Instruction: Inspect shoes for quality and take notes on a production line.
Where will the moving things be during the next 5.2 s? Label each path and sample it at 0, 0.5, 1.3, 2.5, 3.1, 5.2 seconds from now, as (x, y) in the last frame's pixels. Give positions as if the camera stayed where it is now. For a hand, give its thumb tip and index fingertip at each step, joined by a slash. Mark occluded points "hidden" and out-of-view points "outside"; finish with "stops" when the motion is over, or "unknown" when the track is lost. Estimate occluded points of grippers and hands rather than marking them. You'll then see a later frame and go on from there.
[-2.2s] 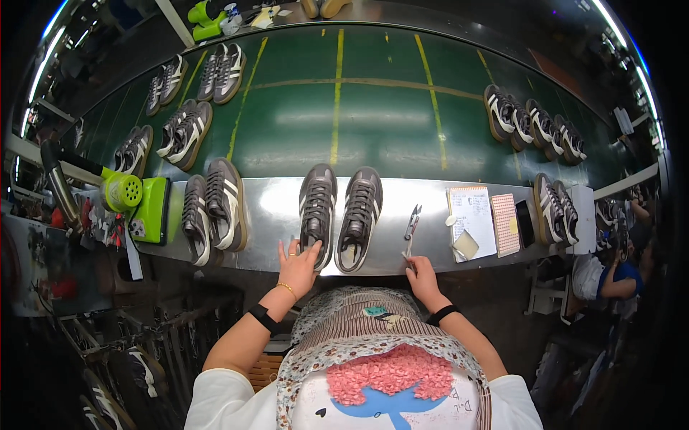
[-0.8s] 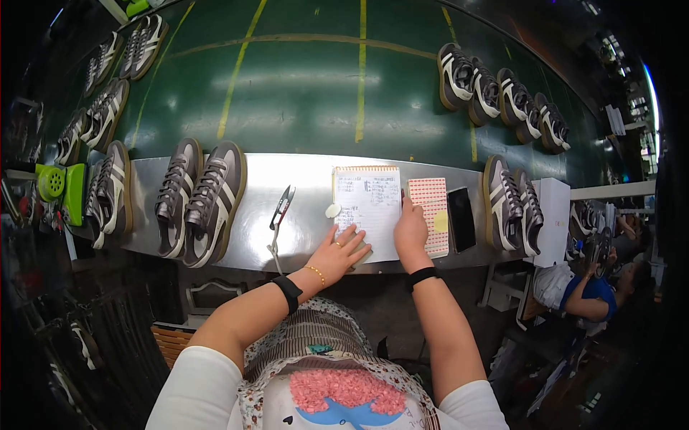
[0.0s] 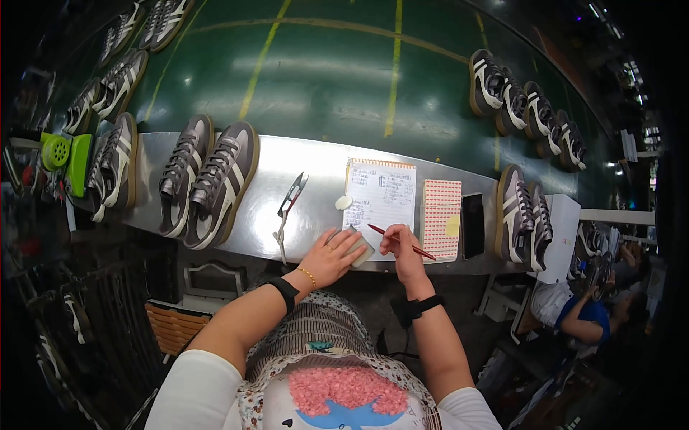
pair of grey striped sneakers: (207, 181) (207, 181) (207, 181) (213, 172) (220, 181) (340, 353)
red pen: (403, 242) (397, 239) (411, 230) (434, 227) stops
beige rubber cleaning block: (362, 252) (361, 249) (363, 245) (375, 256) stops
left hand: (347, 266)/(364, 246) (348, 267)/(365, 246) (352, 264)/(366, 243) (195, 176)/(202, 176) (183, 166)/(184, 153) (432, 100)/(445, 106)
right hand: (393, 230)/(383, 227) (370, 220)/(375, 228) (387, 213)/(392, 221) (211, 240)/(204, 211) (214, 247)/(219, 232) (281, 332)/(304, 337)

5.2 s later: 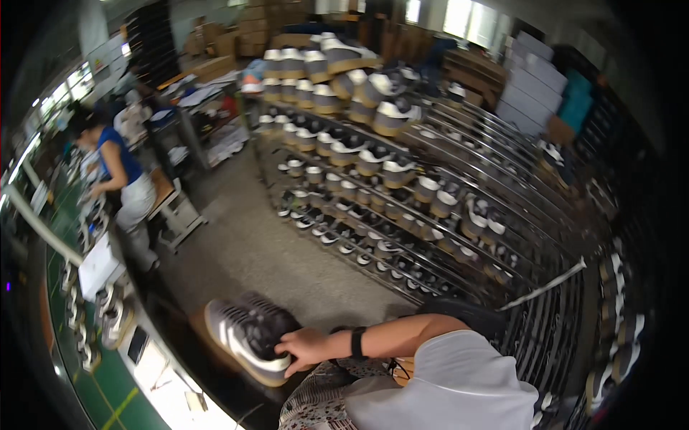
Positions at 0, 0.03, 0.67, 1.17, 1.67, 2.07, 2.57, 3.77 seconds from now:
pair of grey striped sneakers: (253, 335) (266, 322) (512, 275) hidden hidden hidden hidden hidden
left hand: (139, 401)/(132, 391) (138, 390)/(133, 380) (233, 332)/(236, 322) (300, 403)/(296, 396) (332, 408)/(324, 408) outside (298, 428)/outside (553, 416)/(568, 401)
right hand: (290, 375)/(283, 353) (300, 365)/(295, 341) (488, 301)/(504, 293) (460, 276)/(464, 272) (271, 325)/(266, 324) (239, 397)/(234, 396) (239, 398)/(237, 395) outside

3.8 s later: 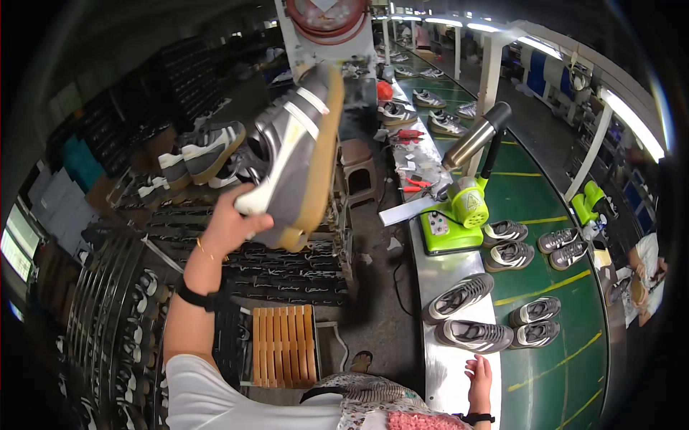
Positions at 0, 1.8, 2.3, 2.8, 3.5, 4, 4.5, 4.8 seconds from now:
pair of grey striped sneakers: (285, 159) (295, 217) (295, 217) (295, 217) (295, 217) (295, 217) (295, 217) hidden
grey sneaker with gum sole: (460, 298) (449, 361) (451, 365) (456, 373) (492, 358) (491, 347) (512, 335) (512, 335)
grey sneaker with gum sole: (474, 335) (474, 335) (469, 404) (486, 412) (516, 388) (518, 382) (507, 386) (478, 362)
left hand: (276, 226)/(264, 198) (426, 370)/(437, 349) (430, 375)/(440, 354) (432, 377)/(444, 373) (461, 361)/(462, 372) (451, 349)/(463, 347) (473, 361)/(482, 353) (488, 350)/(484, 359)
right hand: (480, 361)/(474, 358) outside (431, 423)/(459, 419) outside (462, 409)/(458, 402) (461, 407)/(458, 398) (456, 398)/(458, 389) (452, 424)/(455, 423)

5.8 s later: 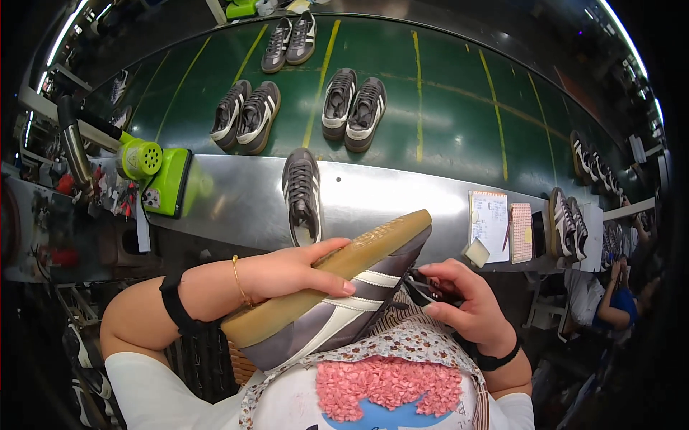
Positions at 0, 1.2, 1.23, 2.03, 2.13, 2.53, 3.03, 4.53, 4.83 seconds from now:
grey sneaker with gum sole: (332, 292) (338, 303) (338, 303) (338, 303) (339, 303) (338, 306) (338, 309) (333, 210) (336, 204)
thread snips: (422, 288) (381, 301) (381, 300) (390, 283) (393, 288) (383, 291) (392, 293) (455, 245) (440, 243)
left hand: (353, 292)/(348, 250) (361, 312)/(346, 253) (361, 312)/(347, 253) (359, 307)/(352, 258) (359, 306)/(354, 258) (362, 309)/(356, 259) (367, 312)/(357, 262) (321, 184)/(323, 168) (323, 180)/(321, 163)
right hand: (428, 306)/(425, 266) (406, 317)/(403, 291) (406, 316)/(403, 291) (405, 296)/(408, 272) (405, 301)/(408, 274) (411, 308)/(408, 282) (417, 305)/(390, 289) (447, 251)/(452, 256) (435, 247)/(443, 237)

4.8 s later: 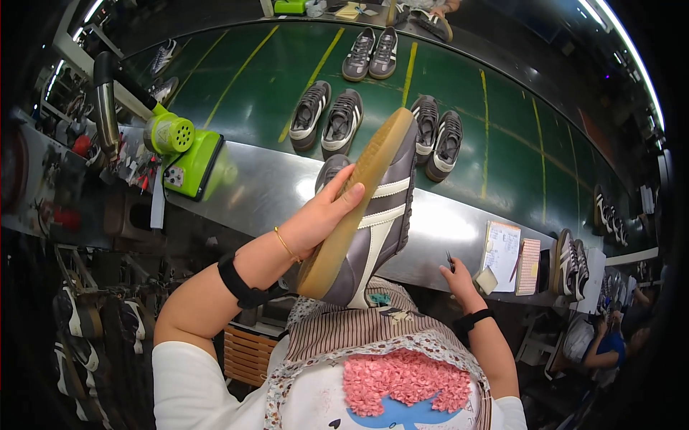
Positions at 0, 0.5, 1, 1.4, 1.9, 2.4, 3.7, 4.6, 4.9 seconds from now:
grey sneaker with gum sole: (364, 211) (378, 219) (389, 236) (380, 217) (383, 227) (386, 235) stops
thread snips: (451, 262) (452, 245) (425, 287) (416, 267) (418, 280) (415, 285) stops
left hand: (362, 185)/(356, 169) (377, 208)/(355, 183) (396, 235)/(363, 196) (385, 215)/(351, 180) unknown
right hand: (443, 267)/(451, 259) (449, 255)/(453, 241) (429, 304)/(429, 268) (424, 283)/(415, 244) (426, 299)/(419, 263) (407, 305)/(419, 269) (408, 304)/(419, 271) (419, 306)/(420, 278) (421, 305)/(418, 279)

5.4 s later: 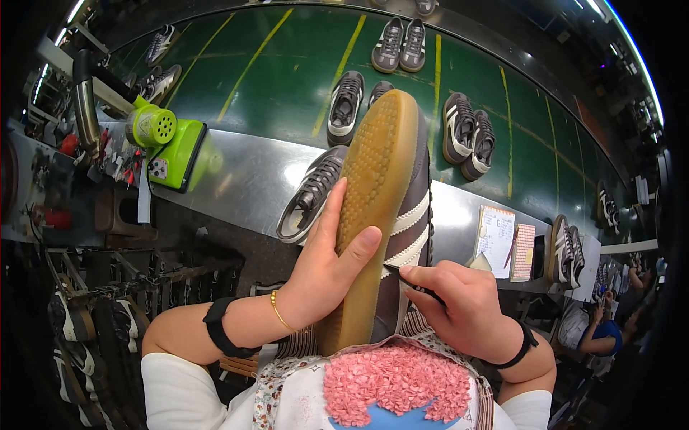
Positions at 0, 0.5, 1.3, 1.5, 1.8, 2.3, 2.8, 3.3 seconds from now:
grey sneaker with gum sole: (380, 224) (386, 229) (380, 220) (375, 222) (386, 233) (375, 214) (372, 191) (393, 217)
pair of grey striped sneakers: (468, 134) (468, 134) (468, 134) (480, 138) (478, 142) (468, 171) (439, 208) (439, 208)
thread snips: (405, 276) (464, 231) (444, 247) (444, 247) (444, 247) (444, 247) hidden hidden
left hand: (376, 231)/(343, 185) (373, 232)/(352, 187) (371, 197)/(363, 190) (361, 209)/(357, 205) (388, 270)/(363, 241) (357, 265)/(351, 228) (346, 267)/(342, 210) (345, 260)/(360, 232)
right hand: (412, 295)/(406, 275) (464, 251)/(463, 224) (433, 215)/(445, 198) (455, 190)/(467, 167) (465, 177)/(474, 159) (461, 190)/(473, 180) (406, 238)/(408, 226) (398, 251)/(395, 230)

